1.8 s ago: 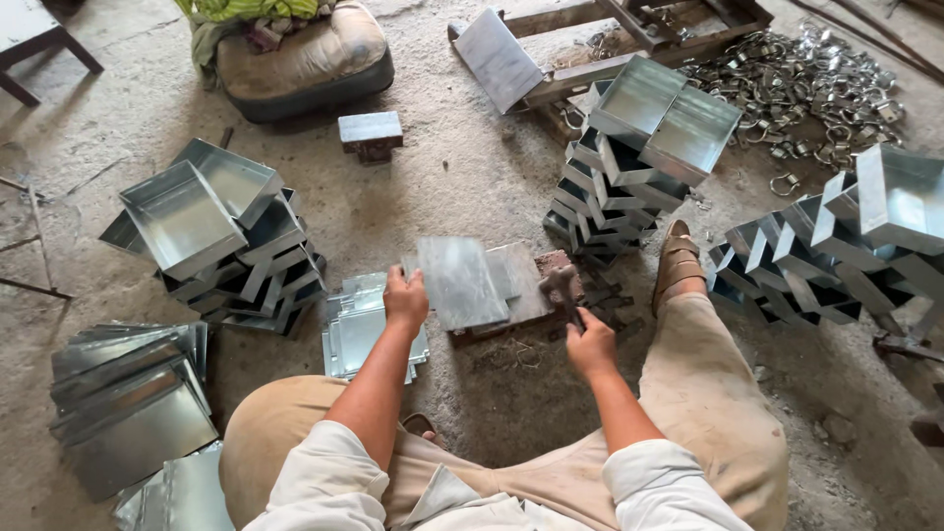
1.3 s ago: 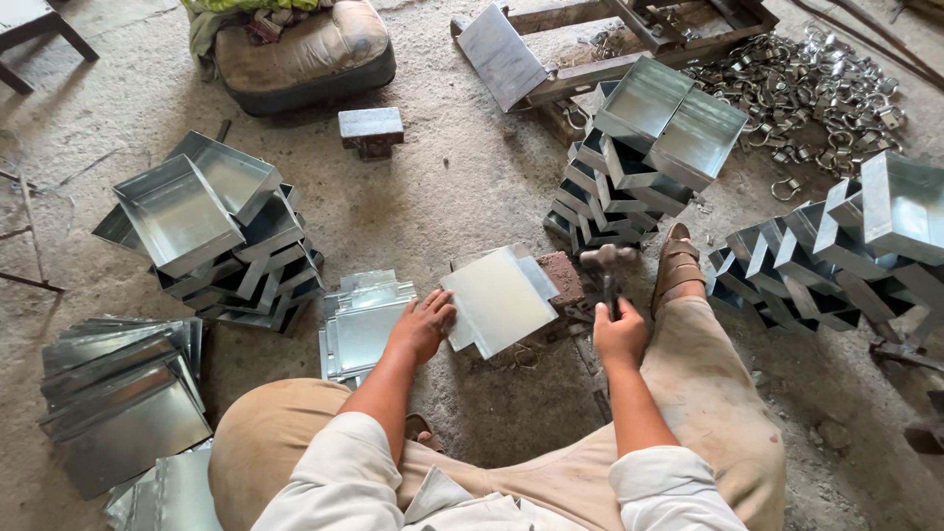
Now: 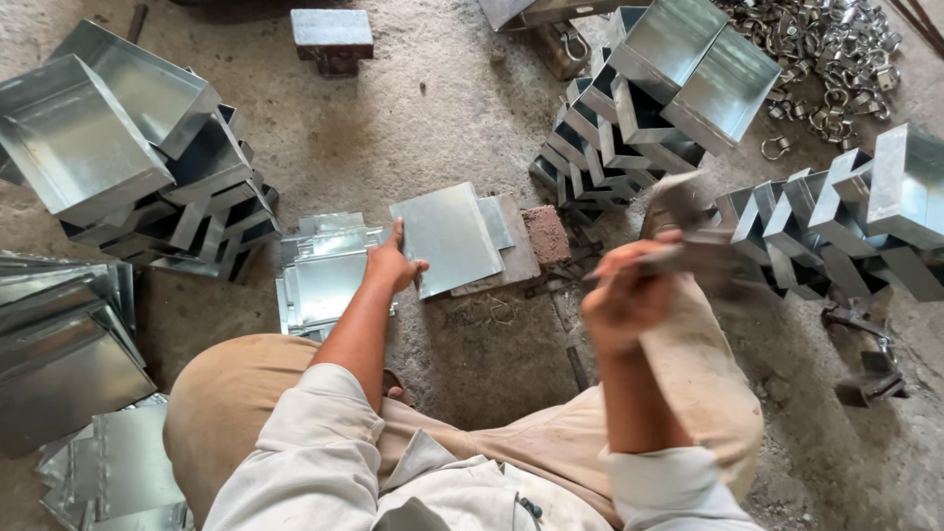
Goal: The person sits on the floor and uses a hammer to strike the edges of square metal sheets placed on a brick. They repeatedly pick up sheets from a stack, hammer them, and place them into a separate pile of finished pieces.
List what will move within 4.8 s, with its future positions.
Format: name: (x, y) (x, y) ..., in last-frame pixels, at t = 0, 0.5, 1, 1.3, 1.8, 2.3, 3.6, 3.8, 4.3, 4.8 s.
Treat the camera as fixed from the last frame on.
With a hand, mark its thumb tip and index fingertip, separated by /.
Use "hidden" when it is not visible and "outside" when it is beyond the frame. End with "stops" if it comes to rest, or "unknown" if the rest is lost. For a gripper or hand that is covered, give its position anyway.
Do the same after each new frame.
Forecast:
ball-peen hammer: (679, 254) (675, 232) (613, 230) (521, 277) (519, 274) (596, 261) (553, 255) (544, 219) (525, 250) (603, 264)
left hand: (429, 266)/(396, 216) (429, 265)/(401, 215) (424, 261)/(396, 214) (423, 262)/(393, 213) (421, 261)/(392, 214) (427, 264)/(401, 217) (437, 286)/(410, 225) (436, 284)/(410, 226) (439, 285)/(414, 228) (436, 292)/(414, 234)
right hand: (613, 260)/(633, 247) (618, 263)/(636, 247) (594, 268)/(607, 248) (540, 294)/(547, 270) (536, 291)/(539, 267) (558, 281)/(572, 257) (553, 279)/(559, 264) (551, 257)/(564, 230) (539, 273)/(545, 251) (570, 275)/(582, 258)

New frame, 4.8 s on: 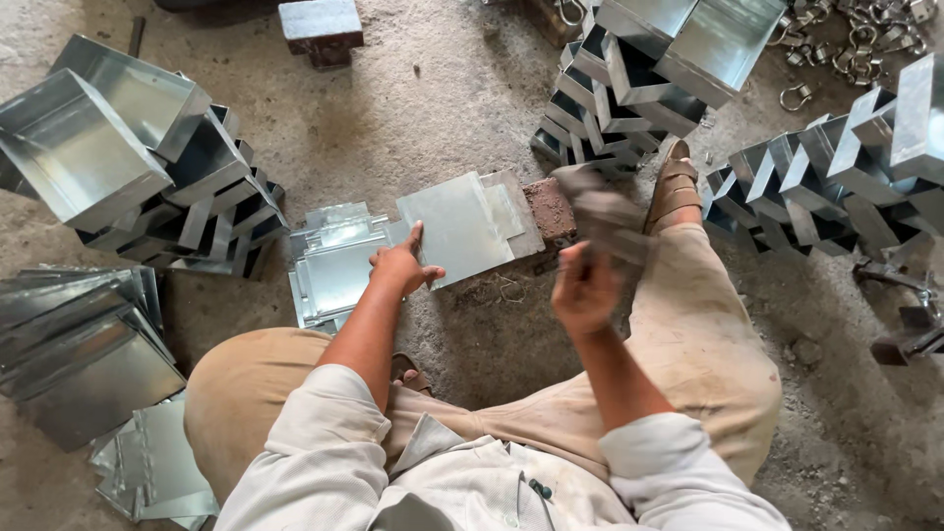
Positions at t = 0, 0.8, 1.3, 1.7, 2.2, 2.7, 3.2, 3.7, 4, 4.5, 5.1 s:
ball-peen hammer: (602, 236) (526, 228) (620, 214) (717, 122) (580, 141) (525, 214) (567, 194) (626, 173) (535, 192) (515, 217) (512, 206)
right hand: (569, 251)/(580, 232) (538, 248)/(548, 230) (580, 242)/(586, 225) (648, 190)/(665, 170) (576, 200)/(592, 179) (540, 231)/(551, 209) (552, 229)/(563, 206) (579, 210)/(604, 182) (544, 225)/(556, 202) (531, 239)/(540, 217) (528, 230)/(534, 202)

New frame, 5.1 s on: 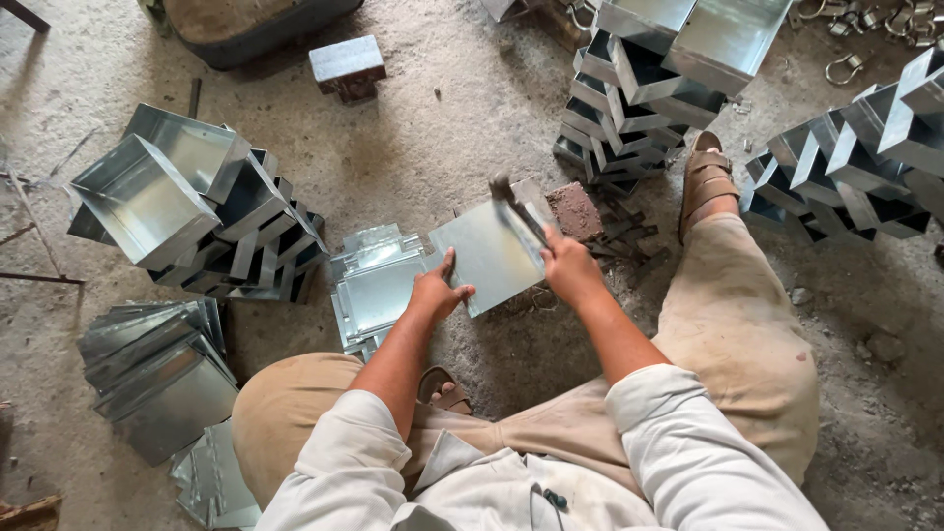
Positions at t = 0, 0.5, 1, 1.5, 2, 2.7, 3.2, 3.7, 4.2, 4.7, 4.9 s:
ball-peen hammer: (525, 218) (536, 208) (556, 219) (542, 209) (554, 219) (549, 234) (549, 234) (549, 234) (566, 211) (676, 184) (784, 234)
notched square metal sheet: (488, 255) (487, 254) (289, 300) (140, 498) (207, 497) stops
notched square metal sheet: (382, 291) (382, 291) (382, 291) (382, 291) (382, 291) (382, 291) (378, 278) (379, 268) (392, 209) (476, 271) (470, 267)
left hand: (474, 291)/(449, 246) (465, 287)/(432, 239) (253, 292)/(254, 258) (236, 500)/(234, 489) (284, 240)/(278, 224) (405, 318)/(390, 361) (391, 307)/(399, 327) (377, 325)/(384, 332) (351, 240)/(342, 235) (458, 275)/(412, 253) (471, 281)/(431, 240)
right hand: (543, 240)/(547, 213) (547, 240)/(548, 222) (561, 262)/(572, 225) (541, 258)/(555, 221) (560, 261)/(580, 232) (560, 250)/(575, 223) (559, 268)/(574, 237) (553, 271)/(579, 230) (562, 241)/(562, 223) (640, 219)/(656, 204) (660, 234)/(710, 200)

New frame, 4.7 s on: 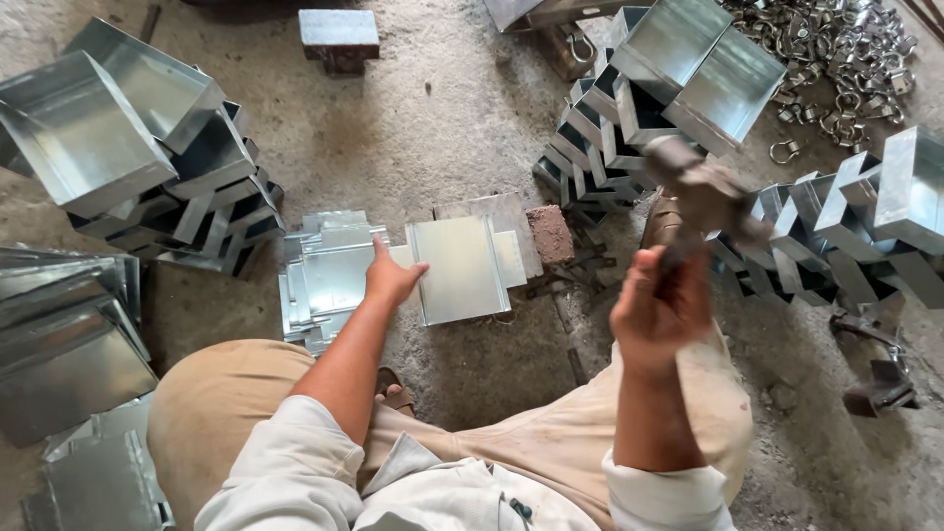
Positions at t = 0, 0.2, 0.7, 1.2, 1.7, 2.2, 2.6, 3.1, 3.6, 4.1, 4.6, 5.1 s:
ball-peen hammer: (690, 224) (789, 290) (566, 157) (531, 207) (511, 231) (559, 213) (637, 160) (576, 158) (532, 206) (514, 245) (583, 226) (685, 181)
notched square metal sheet: (459, 268) (458, 264) (458, 266) (455, 262) (454, 264) (454, 262) (453, 261) (458, 262) (453, 255) (457, 257) (451, 249) (450, 246)
left hand: (423, 267)/(377, 234) (437, 275)/(402, 225) (437, 277)/(411, 228) (439, 276)/(410, 229) (439, 275)/(411, 228) (439, 275)/(410, 229) (440, 272)/(411, 227) (441, 269)/(413, 223) stops
right hand: (651, 250)/(669, 239) (675, 269)/(727, 247) (558, 215)/(579, 180) (536, 235)/(548, 205) (526, 245)/(531, 218) (539, 249)/(552, 220) (584, 222)/(602, 198) (575, 216)/(593, 186) (537, 243)/(548, 216) (529, 268)/(535, 239) (555, 253)/(566, 229) (598, 234)/(621, 206)

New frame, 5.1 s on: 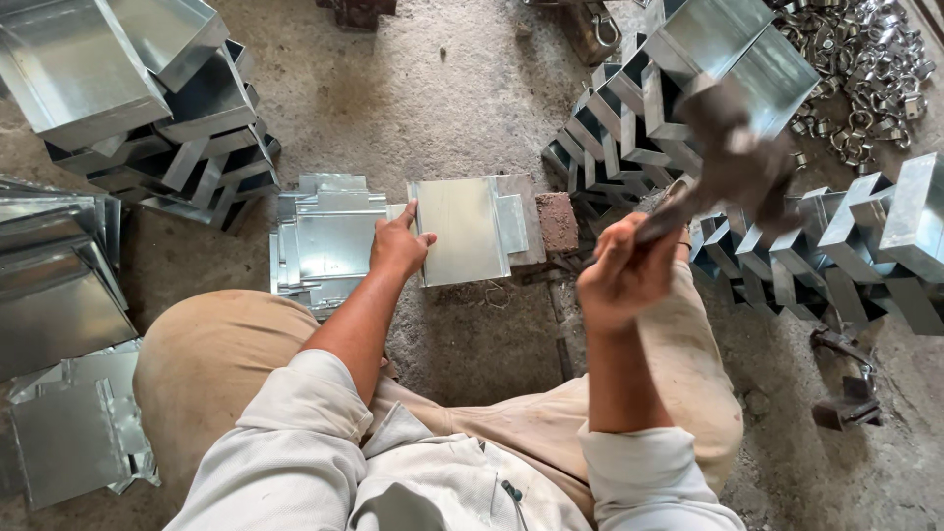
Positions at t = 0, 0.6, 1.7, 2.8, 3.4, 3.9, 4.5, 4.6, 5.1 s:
ball-peen hammer: (705, 192) (741, 198) (684, 141) (541, 207) (536, 215) (538, 238) (561, 239) (535, 235) (631, 242)
notched square metal sheet: (459, 230) (457, 228) (458, 220) (460, 218) (458, 217) (458, 212) stops
left hand: (434, 238)/(411, 199) (431, 232)/(411, 198) (434, 233)/(413, 195) (432, 228)/(414, 192) (432, 226)/(413, 194) (431, 224)/(414, 192) stops
right hand: (611, 234)/(638, 209) (636, 237)/(663, 208) (634, 221)/(653, 199) (548, 252)/(562, 226) (545, 257)/(563, 227) (550, 276)/(557, 247) (562, 268)/(580, 244) (551, 268)/(563, 243) (584, 280)/(599, 254)

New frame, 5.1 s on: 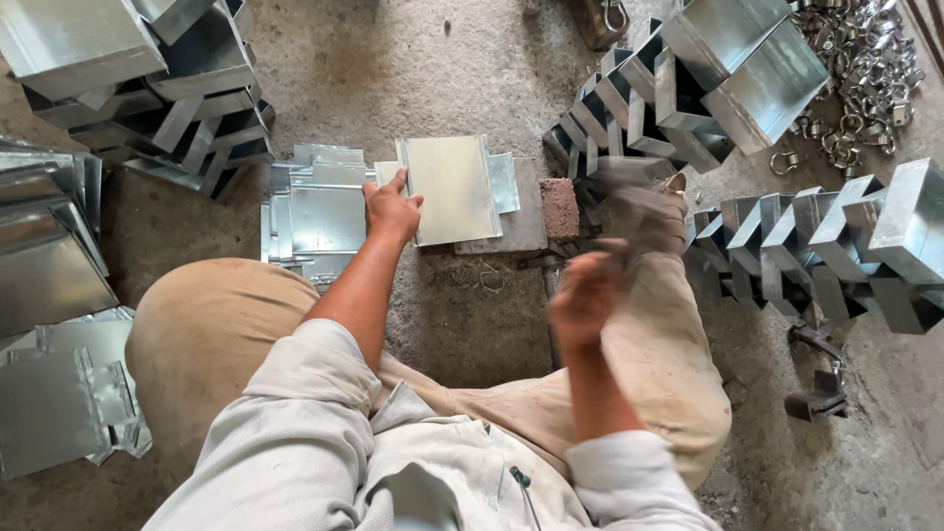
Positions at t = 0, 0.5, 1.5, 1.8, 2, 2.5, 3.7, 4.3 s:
ball-peen hammer: (627, 229) (840, 229) (565, 187) (853, 274) (520, 240) (665, 262) (532, 244) (553, 267)
left hand: (419, 200)/(402, 171) (433, 212)/(410, 165) (427, 208)/(409, 170) (428, 208)/(411, 171) (428, 206)/(410, 170) (427, 206)/(409, 170) (424, 202)/(406, 167) (428, 197)/(420, 150)
right hand: (579, 264)/(595, 239) (690, 245)/(718, 210) (564, 250)/(578, 230) (676, 268)/(704, 244) (538, 269)/(545, 249) (598, 277)/(613, 252) (542, 283)/(550, 263) (543, 309)/(561, 293)

